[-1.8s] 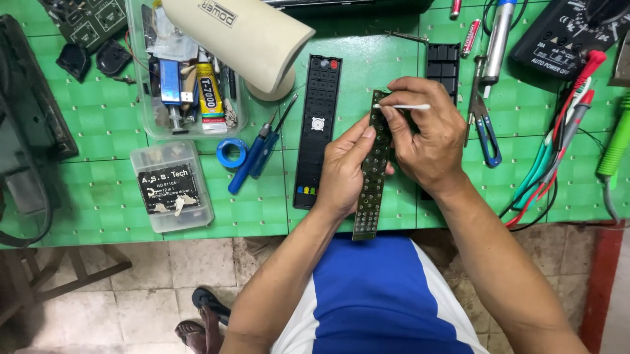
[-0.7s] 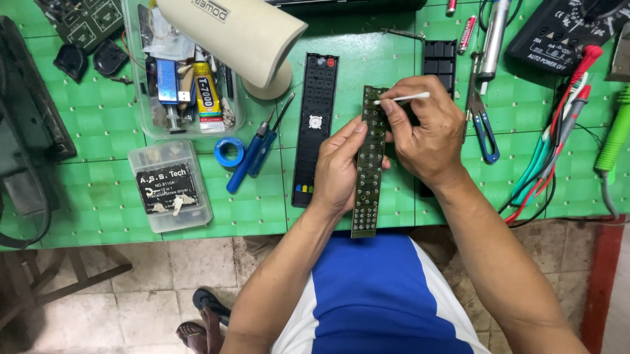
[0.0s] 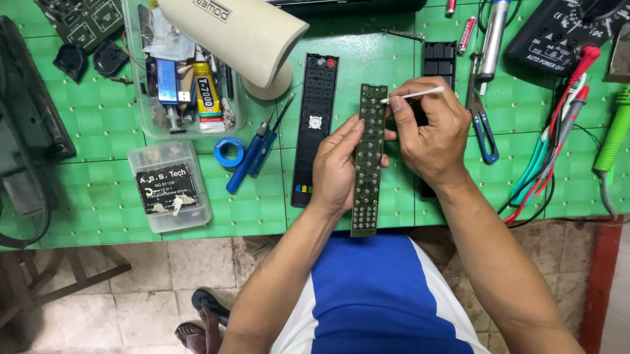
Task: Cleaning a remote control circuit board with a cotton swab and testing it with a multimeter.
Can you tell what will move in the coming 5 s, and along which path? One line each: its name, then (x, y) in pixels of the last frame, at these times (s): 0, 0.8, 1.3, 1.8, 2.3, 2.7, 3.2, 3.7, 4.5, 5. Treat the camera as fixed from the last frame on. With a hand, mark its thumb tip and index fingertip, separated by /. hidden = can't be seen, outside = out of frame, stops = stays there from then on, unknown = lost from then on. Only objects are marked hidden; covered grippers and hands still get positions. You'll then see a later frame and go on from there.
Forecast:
white cotton swab: (412, 95) (409, 103) (413, 102) (404, 104) (401, 107) (398, 105) (400, 106) (390, 117) (402, 113) (413, 109)
right hand: (398, 93)/(395, 96) (392, 101)/(390, 102) (396, 99)/(395, 102) (387, 101)/(384, 100) (386, 104)/(383, 103) (381, 101)/(378, 100) (382, 103)/(379, 102) (373, 114)/(371, 113) (383, 110)/(382, 111) (394, 107)/(392, 109)

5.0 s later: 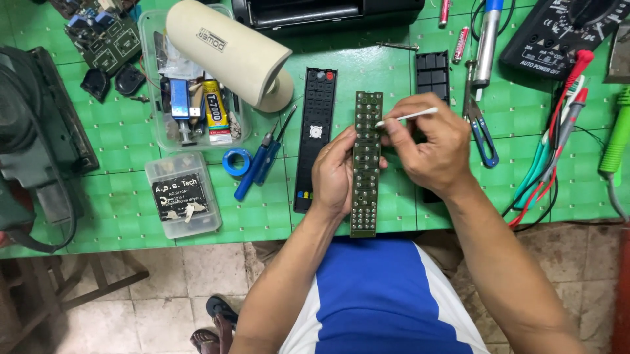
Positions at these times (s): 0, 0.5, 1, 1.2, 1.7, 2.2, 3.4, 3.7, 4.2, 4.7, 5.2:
white cotton swab: (407, 117) (408, 123) (402, 126) (413, 125) (403, 131) (406, 133) (389, 138) (388, 138) (386, 144) (400, 139) (393, 144)
right hand: (389, 116)/(387, 118) (391, 120)/(388, 121) (385, 122)/(385, 122) (396, 121)/(392, 121) (387, 128)/(384, 125) (387, 129)/(383, 127) (372, 131)/(370, 131) (371, 130)/(369, 131) (368, 139)/(366, 138) (382, 136)/(378, 136) (378, 140)/(374, 140)

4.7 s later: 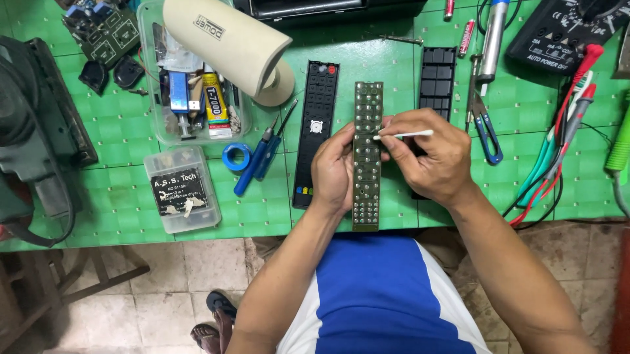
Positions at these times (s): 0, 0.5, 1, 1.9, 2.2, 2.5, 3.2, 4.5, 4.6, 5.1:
long green circuit board: (367, 156) (367, 156) (368, 157) (370, 155) (367, 146) (366, 141) (367, 131) stops
white cotton swab: (403, 135) (396, 139) (395, 142) (407, 133) (445, 142) (425, 216) (403, 205) (386, 128) (388, 127) (396, 123)
left hand: (357, 127)/(375, 115) (354, 129)/(369, 117) (350, 132)/(363, 120) (358, 127)/(376, 115) (352, 122)/(372, 108) (348, 119)/(366, 104) (353, 132)/(372, 115) (354, 134)/(365, 128) stops
right hand: (384, 132)/(380, 131) (380, 136)/(376, 135) (377, 138)/(376, 136) (390, 130)/(386, 129) (419, 133)/(419, 140) (402, 217)/(398, 215) (380, 206)/(378, 205) (369, 123)/(365, 119) (373, 122)/(368, 118) (381, 119)/(378, 117)

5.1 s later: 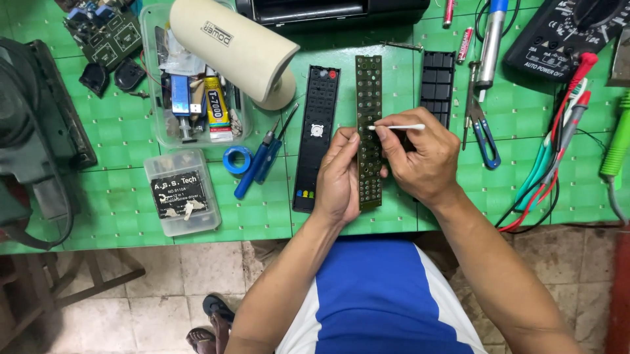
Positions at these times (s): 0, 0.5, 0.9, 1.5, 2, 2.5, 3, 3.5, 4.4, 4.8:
white cotton swab: (397, 127) (405, 128) (404, 125) (403, 126) (398, 136) (394, 138) (386, 144) (388, 145) (384, 150) (393, 146)
right hand: (382, 123)/(379, 121) (388, 123)/(383, 121) (389, 122)/(385, 120) (388, 122)/(384, 120) (381, 132)/(378, 130) (380, 133)/(377, 132) (367, 139)/(364, 136) (370, 140)/(367, 137) (370, 145)/(367, 144) (375, 143)/(372, 139)

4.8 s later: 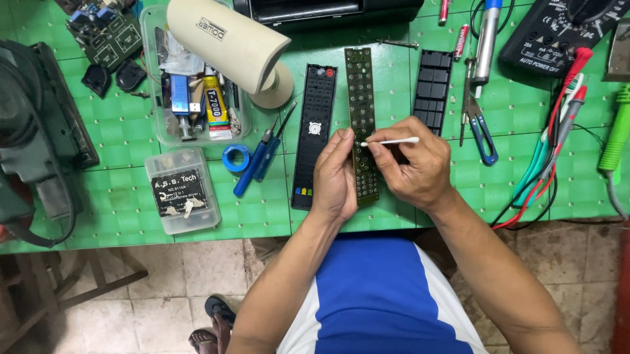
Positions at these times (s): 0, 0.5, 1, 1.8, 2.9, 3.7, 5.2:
white cotton swab: (390, 142) (385, 143) (384, 146) (403, 140) (387, 155) (379, 166) (401, 152)
right hand: (371, 139)/(368, 135) (368, 140)/(366, 136) (367, 144)/(366, 141) (384, 140)/(383, 137) (371, 151)/(368, 149) (365, 159)/(361, 156) (383, 146)/(380, 143)

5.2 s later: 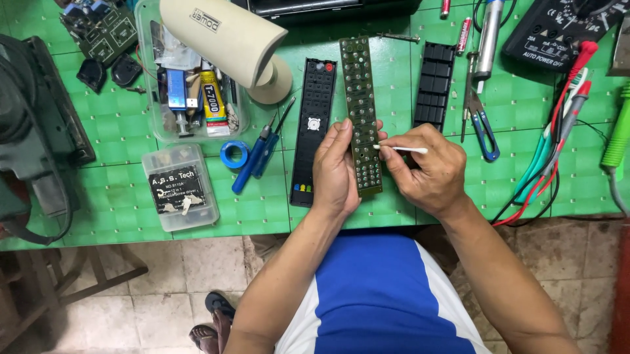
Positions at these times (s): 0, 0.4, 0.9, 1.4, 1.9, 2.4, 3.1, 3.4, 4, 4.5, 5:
long green circuit board: (361, 117) (362, 115) (362, 107) (362, 107) (365, 98) (372, 94) (372, 94) (384, 79) (392, 80) (390, 82) (366, 105)
white cotton swab: (401, 148) (408, 148) (405, 150) (416, 146) (413, 154) (402, 153) (402, 152) (425, 150) (426, 149) (424, 148) (416, 143)
left hand: (346, 122)/(357, 131) (345, 121)/(357, 128) (347, 111)/(358, 118) (346, 112)/(356, 120) (347, 107)/(356, 118) (351, 105)/(356, 123) (353, 106)/(357, 124) (354, 123)/(357, 121) (364, 142)/(364, 139) (363, 142)/(364, 139) (324, 86)/(389, 78)
right hand: (382, 142)/(380, 140) (393, 144)/(388, 142) (387, 145)/(383, 143) (397, 140)/(391, 137) (390, 149)/(377, 146) (374, 148)/(371, 145) (372, 149)/(374, 145) (392, 135)/(385, 140) (395, 135)/(386, 144) (394, 134)/(384, 143) (384, 141)/(373, 151)

